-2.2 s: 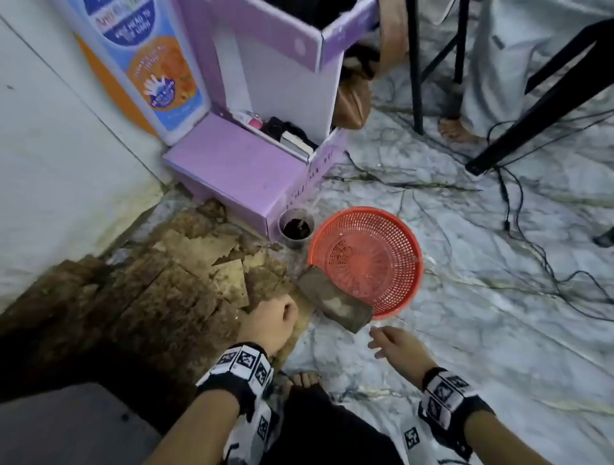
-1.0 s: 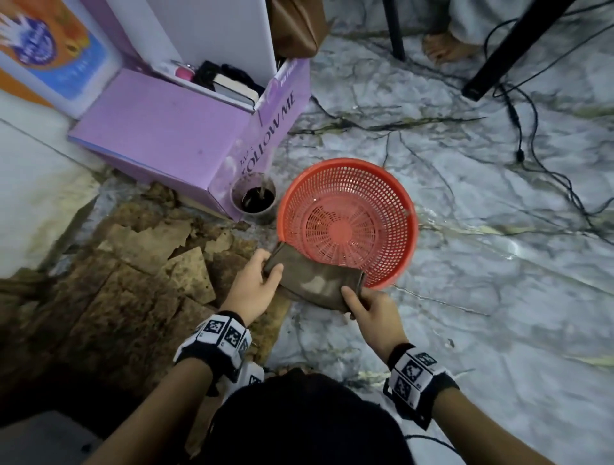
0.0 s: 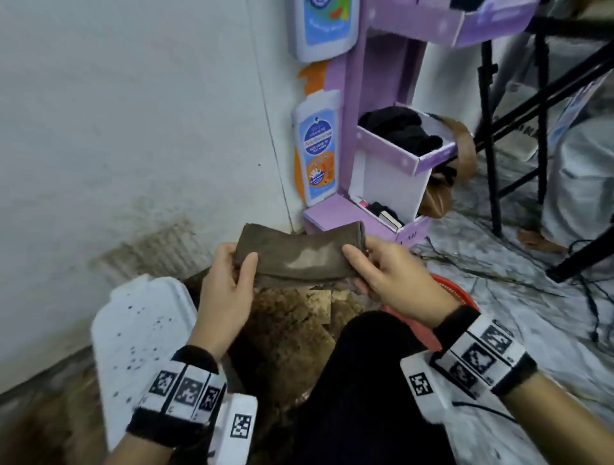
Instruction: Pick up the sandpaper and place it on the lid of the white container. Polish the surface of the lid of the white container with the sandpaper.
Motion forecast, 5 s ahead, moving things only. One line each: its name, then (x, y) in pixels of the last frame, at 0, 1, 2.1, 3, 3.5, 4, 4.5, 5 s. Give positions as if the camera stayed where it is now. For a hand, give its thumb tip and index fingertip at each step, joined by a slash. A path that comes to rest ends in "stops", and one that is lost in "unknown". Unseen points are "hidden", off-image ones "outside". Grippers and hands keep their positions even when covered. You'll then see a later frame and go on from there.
folded brown sandpaper: (300, 256) (160, 379) (158, 360) (169, 370) (159, 326) (174, 371) (164, 342) (153, 300)
left hand: (253, 250)/(252, 252) (111, 370)/(109, 374) (103, 392)/(76, 372) (166, 435)/(89, 394) (164, 432)/(88, 393) (164, 435)/(91, 393) (165, 431)/(86, 395) (161, 433)/(86, 392)
right hand: (346, 247)/(347, 262) (200, 378)/(213, 387) (151, 386)/(154, 342) (163, 395)/(163, 353) (147, 345)/(149, 309) (171, 402)/(169, 360) (155, 362)/(153, 323) (143, 309)/(144, 279)

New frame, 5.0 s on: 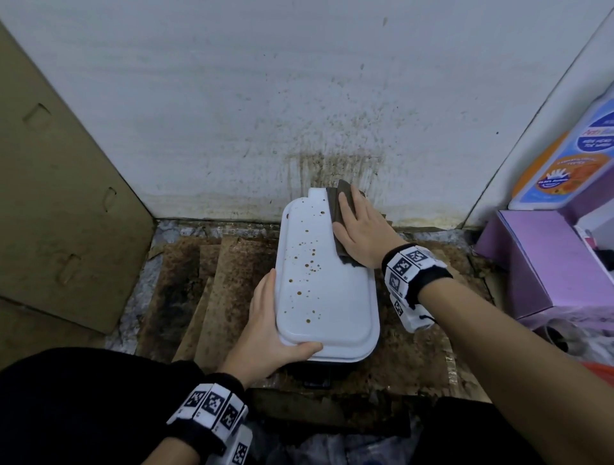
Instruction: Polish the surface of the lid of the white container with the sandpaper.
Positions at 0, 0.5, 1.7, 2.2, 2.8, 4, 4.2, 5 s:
folded brown sandpaper: (345, 220) (353, 264) (344, 218) (352, 296) (345, 217) (350, 294) (347, 285) (348, 254)
right hand: (337, 223)/(345, 195) (340, 278)/(348, 242) (334, 223)/(341, 195) (339, 320)/(347, 278) (337, 211)/(343, 196) (335, 310)/(367, 265) (334, 296)/(362, 252) (339, 263)/(357, 227)

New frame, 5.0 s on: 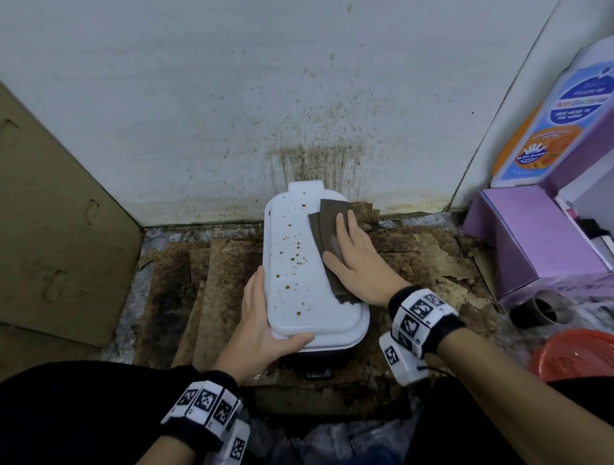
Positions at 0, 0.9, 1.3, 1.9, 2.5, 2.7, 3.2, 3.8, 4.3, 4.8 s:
folded brown sandpaper: (332, 244) (330, 230) (332, 244) (335, 296) (332, 246) (331, 250) (334, 289) (330, 225) (330, 224) (335, 284)
right hand: (323, 253)/(340, 217) (320, 234)/(335, 201) (323, 247)/(338, 214) (325, 314)/(349, 268) (323, 244)/(337, 212) (325, 249)/(338, 217) (330, 298)/(345, 260) (319, 224)/(331, 193) (320, 224)/(325, 194) (329, 293)/(332, 253)

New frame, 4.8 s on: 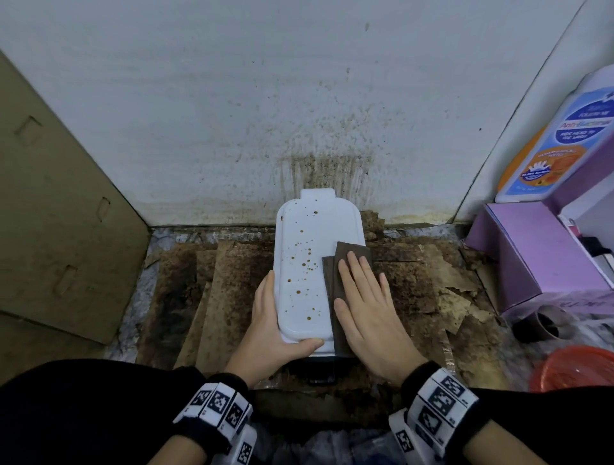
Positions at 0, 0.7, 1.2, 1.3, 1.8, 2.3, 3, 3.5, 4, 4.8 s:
folded brown sandpaper: (346, 290) (344, 262) (345, 283) (345, 283) (299, 278) (292, 286) (298, 280) (297, 274) (294, 228) (294, 273)
left hand: (322, 340)/(271, 269) (322, 345)/(270, 269) (316, 361)/(272, 269) (317, 360)/(273, 268) (316, 351)/(271, 267) (312, 367)/(254, 274) (329, 289)/(314, 251) (327, 278)/(308, 238) (326, 235)/(307, 197) (326, 286)/(301, 237)
right hand: (340, 299)/(343, 260) (336, 261)/(342, 229) (336, 284)/(342, 249) (333, 285)/(341, 249) (281, 283)/(293, 251) (287, 273)/(300, 238) (347, 281)/(358, 252) (347, 281)/(359, 249) (345, 279)/(359, 249) (345, 284)/(358, 251)

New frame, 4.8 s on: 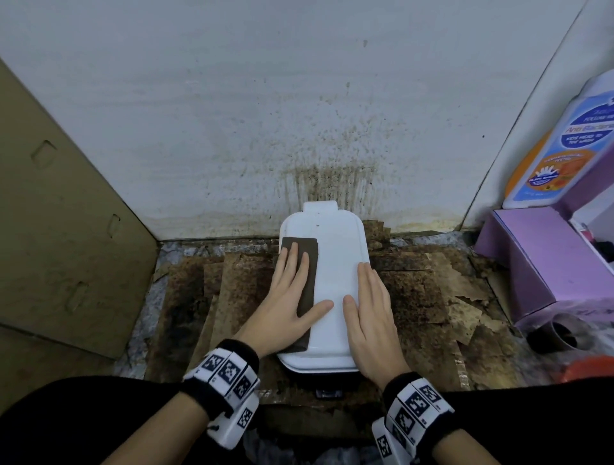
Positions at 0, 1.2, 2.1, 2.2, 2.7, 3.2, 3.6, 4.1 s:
folded brown sandpaper: (298, 287) (296, 277) (305, 226) (304, 228) (304, 276) (300, 256) (297, 237) (295, 281)
left hand: (330, 300)/(305, 251) (318, 277)/(302, 243) (323, 218)/(319, 196) (321, 220)/(319, 197) (321, 282)/(321, 247) (313, 249)/(310, 223) (311, 227)/(303, 205) (313, 276)/(301, 243)

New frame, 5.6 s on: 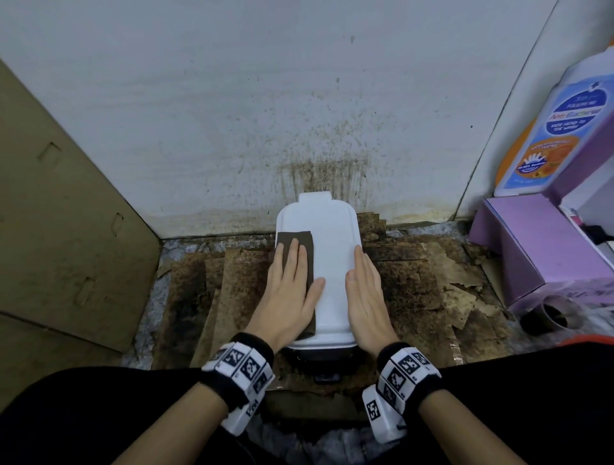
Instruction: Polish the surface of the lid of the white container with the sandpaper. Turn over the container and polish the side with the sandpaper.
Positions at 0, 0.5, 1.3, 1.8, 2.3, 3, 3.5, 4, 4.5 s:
folded brown sandpaper: (295, 278) (323, 281) (332, 278) (348, 278) (332, 291) (296, 291) (284, 287) (320, 307) (282, 293)
white lidded container: (319, 281) (319, 281) (319, 281) (319, 281) (296, 279) (275, 281) (271, 281) stops
left hand: (318, 279)/(300, 247) (360, 282)/(338, 259) (297, 272)/(291, 253) (296, 272)/(288, 250) (256, 288)/(285, 240) (263, 263)/(255, 243) (253, 264)/(241, 241) (245, 267)/(234, 243) (246, 268)/(234, 243)
right hand: (350, 272)/(359, 246) (368, 257)/(378, 238) (315, 291)/(325, 262) (348, 284)/(356, 251) (338, 277)/(342, 253) (302, 288)/(298, 265) (281, 292)/(285, 268) (316, 310)/(322, 291) (279, 301)/(283, 276)

